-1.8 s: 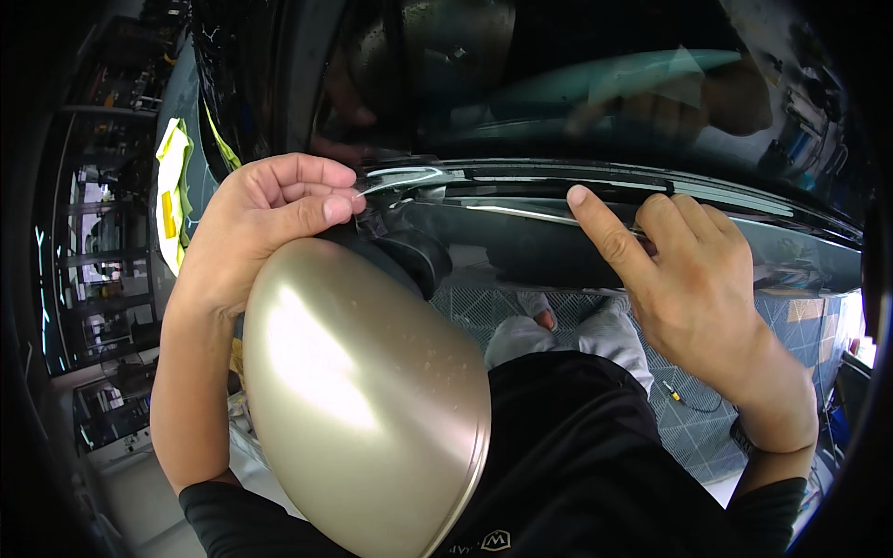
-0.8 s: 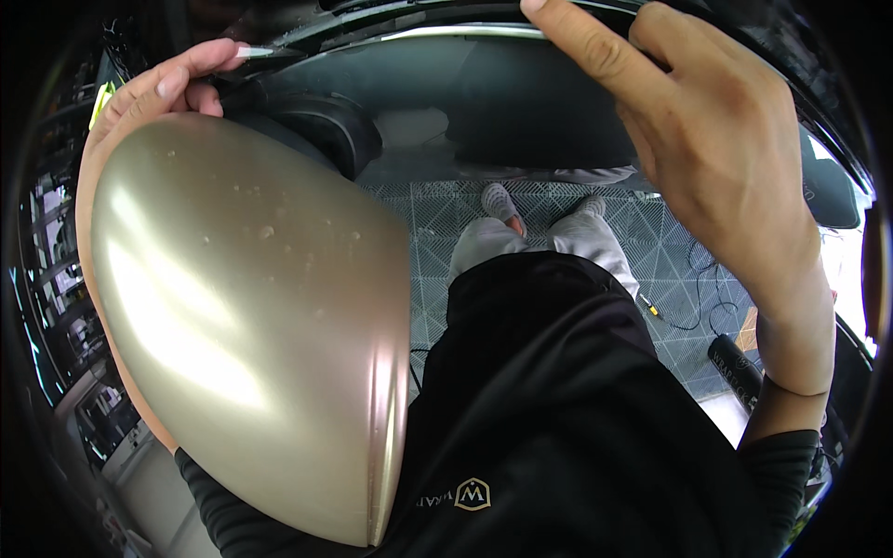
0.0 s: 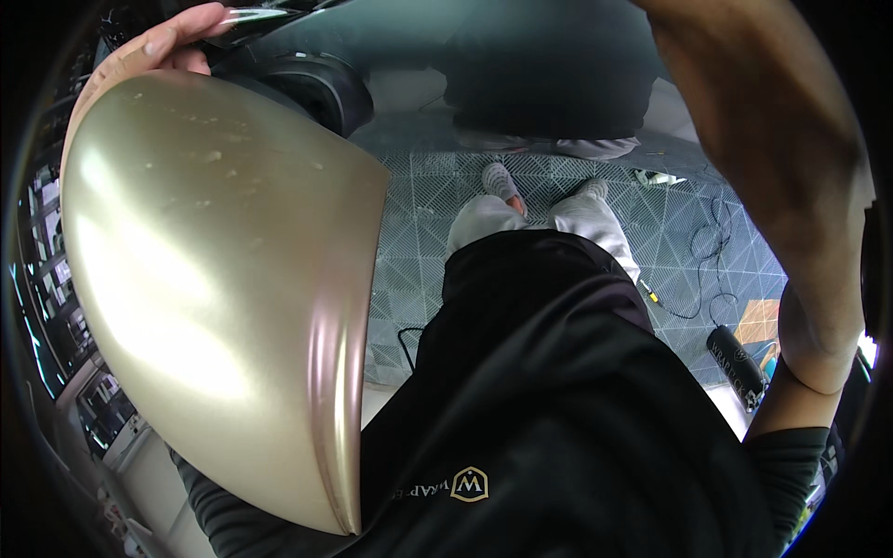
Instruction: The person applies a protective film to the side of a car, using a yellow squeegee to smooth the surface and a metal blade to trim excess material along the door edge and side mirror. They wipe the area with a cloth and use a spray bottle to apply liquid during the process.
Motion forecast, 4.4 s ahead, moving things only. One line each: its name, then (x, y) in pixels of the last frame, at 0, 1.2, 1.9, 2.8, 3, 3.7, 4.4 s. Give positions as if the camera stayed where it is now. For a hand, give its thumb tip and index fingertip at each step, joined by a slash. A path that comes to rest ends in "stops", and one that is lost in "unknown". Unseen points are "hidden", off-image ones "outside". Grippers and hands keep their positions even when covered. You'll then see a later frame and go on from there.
metal snap-off utility knife: hidden outside outside (757, 43) (681, 220) hidden hidden
strip of clear excess film: (258, 17) (237, 15) (270, 39) hidden hidden hidden hidden
left hand: (153, 42)/(200, 20) (151, 23)/outside (232, 9)/(217, 18) (131, 251)/(131, 257) (289, 299)/(280, 294) (479, 319)/(467, 313) (151, 193)/(141, 187)
right hand: (712, 68)/outside (727, 47)/outside (711, 55)/(702, 5) (788, 147)/(762, 126) (704, 246)/(695, 240) (661, 299)/(657, 282) (550, 263)/(553, 247)

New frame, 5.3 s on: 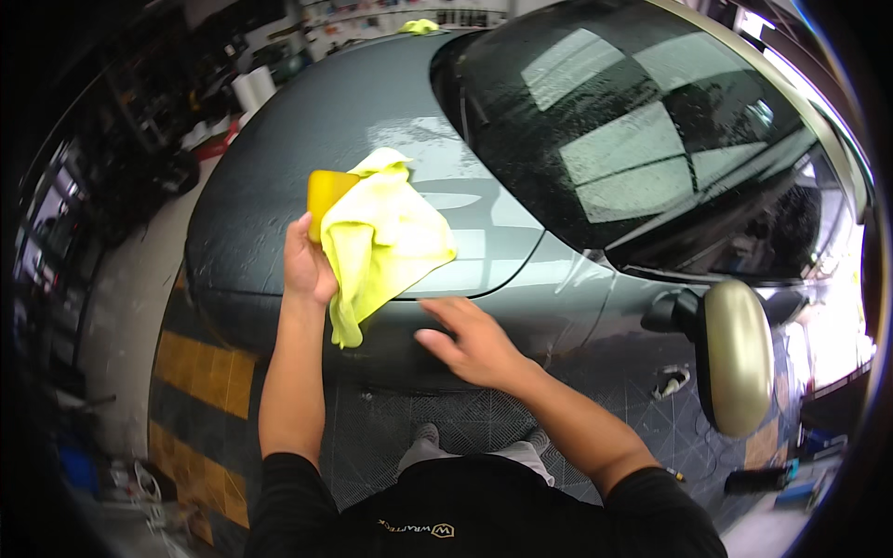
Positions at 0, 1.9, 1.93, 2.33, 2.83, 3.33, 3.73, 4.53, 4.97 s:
neon yellow microfiber cloth: (384, 240) (710, 302) (715, 298) (767, 297) (698, 306) (724, 317) (680, 325) (634, 423) (486, 488)
yellow squeegee: (328, 195) (423, 233) stops
left hand: (308, 216)/(342, 201) (535, 436)/(519, 428) (546, 440)/(530, 434) (695, 388)/(681, 377) (705, 327)/(685, 316) (712, 365)/(702, 356) (683, 371)/(669, 369) (632, 439)/(624, 428) (479, 501)/(468, 487)
right hand: (415, 328)/(411, 298) (695, 259)/(675, 282) (701, 254)/(685, 282) (777, 302)/(753, 299) (694, 259)/(649, 282) (750, 306)/(728, 307) (710, 279)/(689, 309) (660, 457)/(650, 452) (606, 478)/(587, 467)

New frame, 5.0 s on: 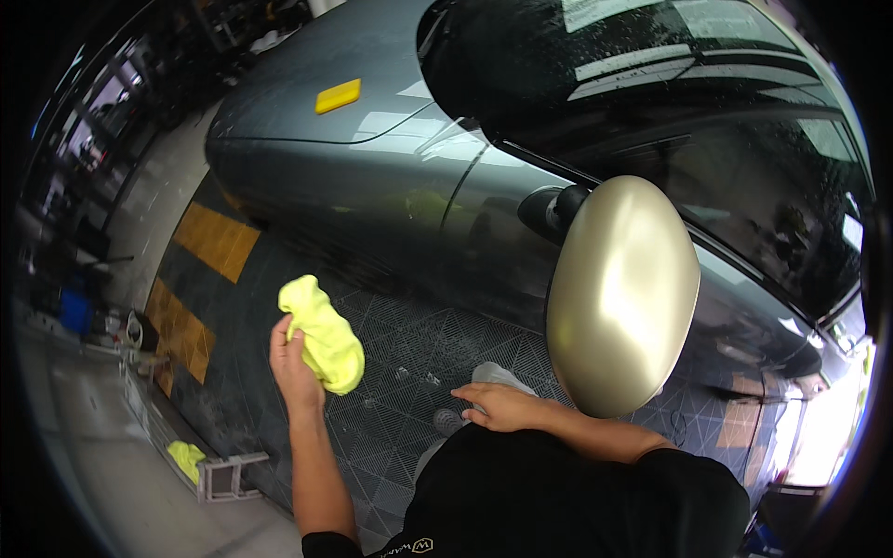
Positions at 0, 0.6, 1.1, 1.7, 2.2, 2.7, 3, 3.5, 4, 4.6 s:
neon yellow microfiber cloth: (324, 338) (282, 90) (314, 98) (311, 88) (311, 88) (311, 88) (315, 94) (461, 130) (363, 96) (340, 77)
yellow squeegee: (338, 95) (338, 95) (338, 95) (338, 95) (347, 85) (309, 102) (341, 212) (443, 304) (477, 348) (365, 200)
left hand: (295, 330)/(296, 314) (258, 62)/(265, 52) (296, 60)/(312, 45) (340, 96)/(362, 77) (346, 83)/(359, 74) (317, 92)/(330, 88) (316, 91)/(328, 62) (436, 162)/(469, 136) (357, 92)/(380, 75) (358, 174)/(379, 159)
right hand: (465, 414)/(453, 391) (397, 278)/(402, 260) (348, 167)/(364, 152) (396, 250)/(410, 244) (388, 382)/(391, 385) (314, 165)/(348, 146) (351, 236)/(366, 236) (445, 322)/(453, 324) (473, 362)/(481, 361) (380, 240)/(398, 224)

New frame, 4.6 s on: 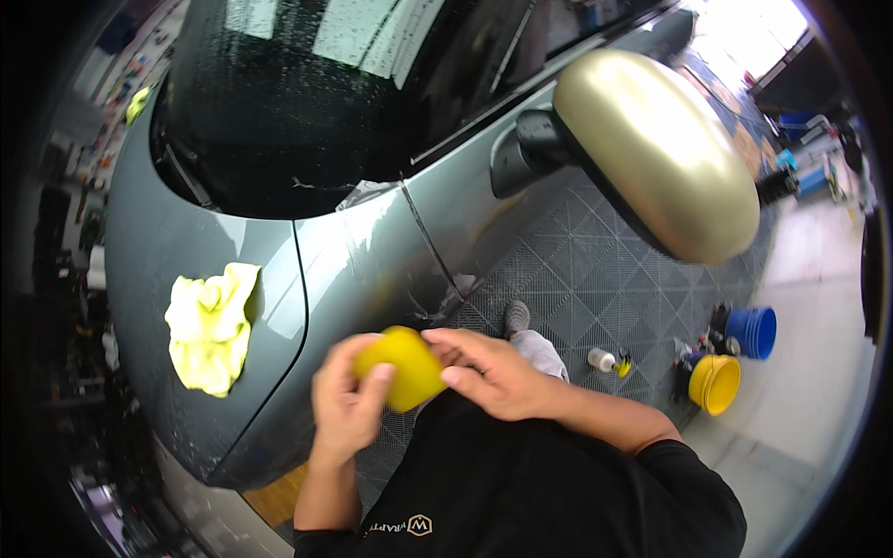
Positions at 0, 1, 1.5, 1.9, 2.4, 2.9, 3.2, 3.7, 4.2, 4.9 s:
metal snap-off utility knife: hidden hidden hidden hidden hidden (528, 299) (456, 226) (433, 225) stops
yellow squeegee: (399, 368) (238, 331) stops
right hand: (457, 369)/(441, 339) (585, 451)/(586, 447) (565, 436)/(563, 420) (582, 441)/(578, 428) (604, 448)/(604, 447) (531, 330)/(528, 301) (459, 260)/(460, 229) (444, 263)/(445, 220) stops

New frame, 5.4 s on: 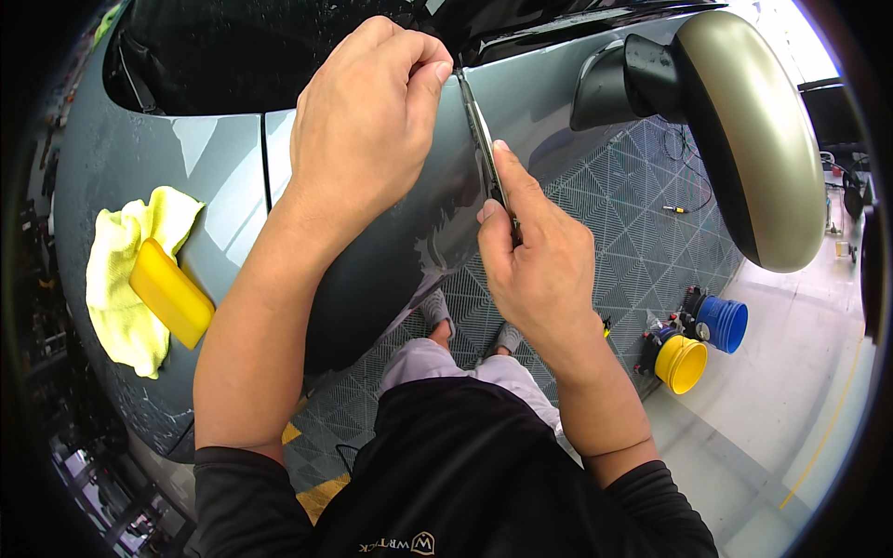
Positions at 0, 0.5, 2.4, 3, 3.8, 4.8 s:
metal snap-off utility knife: (484, 146) (490, 152) (487, 177) (492, 193) (511, 212) (492, 220)
left hand: (434, 67)/(428, 62) (443, 64)/(435, 55) (247, 318)/(214, 299) (239, 317)/(207, 299) (310, 368)/(281, 376) (299, 362)/(266, 376)
right hand: (493, 210)/(499, 149) (504, 224)/(503, 164) (500, 236)/(500, 188) (499, 245)/(500, 202) (504, 234)/(508, 200) (493, 240)/(499, 207)

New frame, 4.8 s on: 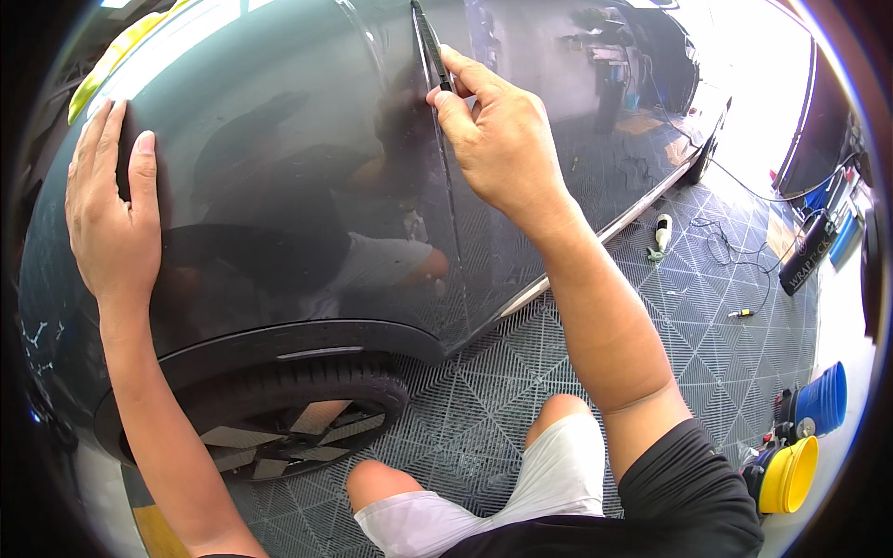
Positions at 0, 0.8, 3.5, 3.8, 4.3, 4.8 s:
metal snap-off utility knife: (431, 49) (439, 77) (465, 230) (471, 248) (474, 265) (471, 270)
left hand: (138, 138)/(118, 101) (130, 131)/(112, 93) (273, 348)/(255, 316) (414, 376)/(410, 363) (456, 365)/(442, 356) (454, 357)/(447, 353)
right hand: (444, 95)/(448, 58) (453, 127)/(454, 81) (472, 268)/(475, 238) (472, 280)/(475, 253) (473, 297)/(476, 272) (472, 304)/(474, 280)

